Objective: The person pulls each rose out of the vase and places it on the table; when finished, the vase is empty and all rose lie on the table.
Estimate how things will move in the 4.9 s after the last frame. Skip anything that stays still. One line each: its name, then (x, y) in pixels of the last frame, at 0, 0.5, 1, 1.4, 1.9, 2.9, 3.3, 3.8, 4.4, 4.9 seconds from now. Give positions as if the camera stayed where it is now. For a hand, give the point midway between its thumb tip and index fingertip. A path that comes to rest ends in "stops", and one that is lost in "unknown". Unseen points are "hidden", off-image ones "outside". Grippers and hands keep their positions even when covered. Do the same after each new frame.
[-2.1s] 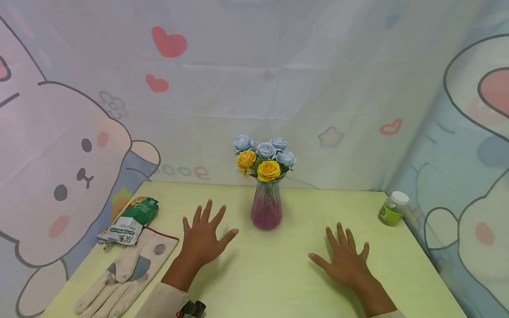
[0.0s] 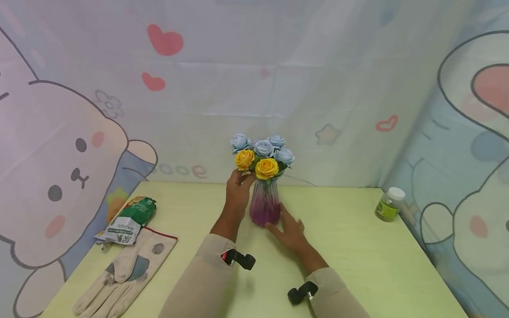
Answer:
yellow rose: (245, 159) (237, 155) (229, 151) (230, 150) (231, 152) (226, 145) (218, 144) (214, 138) (205, 133) (175, 132)
left hand: (251, 168) (247, 165) (241, 156) (243, 157) (252, 174) (251, 167) (247, 165) (248, 164) (244, 160) (227, 152)

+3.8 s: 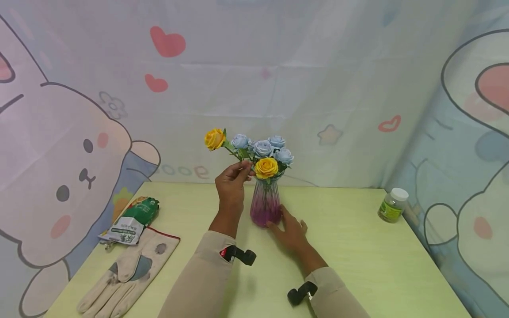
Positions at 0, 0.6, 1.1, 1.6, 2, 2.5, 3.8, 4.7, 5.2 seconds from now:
yellow rose: (215, 139) (205, 134) (176, 133) (137, 147) (157, 140) (217, 164) (248, 195) stops
left hand: (248, 164) (244, 160) (226, 152) (201, 155) (204, 165) (227, 197) (245, 219) (240, 190) (245, 167)

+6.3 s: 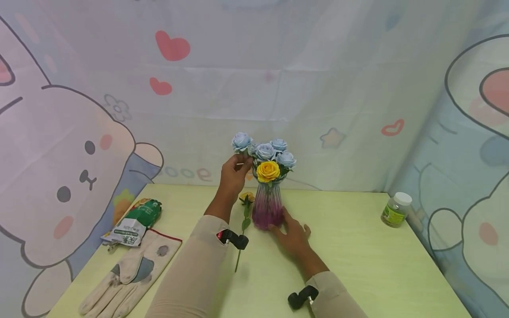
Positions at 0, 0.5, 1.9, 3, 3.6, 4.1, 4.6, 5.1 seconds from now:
light blue rose: (242, 141) (234, 135) (220, 129) (177, 129) (158, 147) (208, 159) (227, 185) (235, 198)
left hand: (251, 160) (245, 152) (248, 158) (223, 150) (201, 159) (223, 188) (231, 214) (233, 222)

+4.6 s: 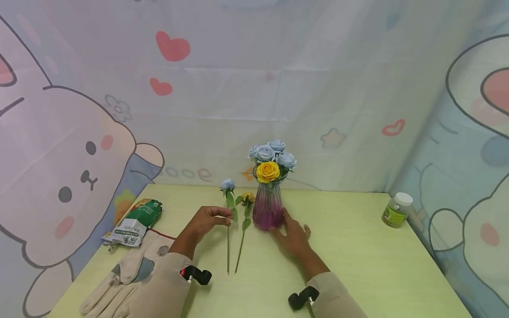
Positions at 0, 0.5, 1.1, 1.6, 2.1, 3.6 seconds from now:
light blue rose: (227, 185) (235, 199) stops
left hand: (231, 214) (233, 222) (233, 222) (232, 199) (245, 172) (255, 158)

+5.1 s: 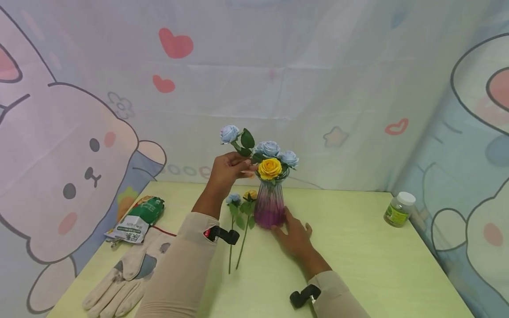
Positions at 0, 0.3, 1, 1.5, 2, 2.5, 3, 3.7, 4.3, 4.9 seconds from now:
light blue rose: (230, 134) (228, 131) (224, 132) (210, 131) (189, 136) (167, 143) (173, 148) (203, 158) (217, 182) (222, 193)
left hand: (249, 160) (247, 158) (253, 163) (247, 159) (234, 157) (215, 156) (213, 167) (219, 192) (221, 213) (220, 221)

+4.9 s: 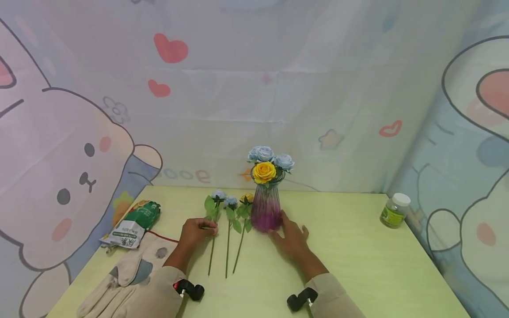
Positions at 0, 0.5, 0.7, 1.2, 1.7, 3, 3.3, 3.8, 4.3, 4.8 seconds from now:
light blue rose: (284, 163) (284, 163) (284, 163) (284, 163) (284, 163) (284, 163) (284, 163) (284, 163) (285, 160) (296, 152)
left hand: (217, 224) (216, 225) (216, 222) (241, 201) (261, 188) (263, 196) (263, 199) stops
right hand: (273, 217) (273, 216) (273, 217) (273, 217) (277, 212) (283, 173) (279, 170) (277, 170) (278, 168) (285, 165)

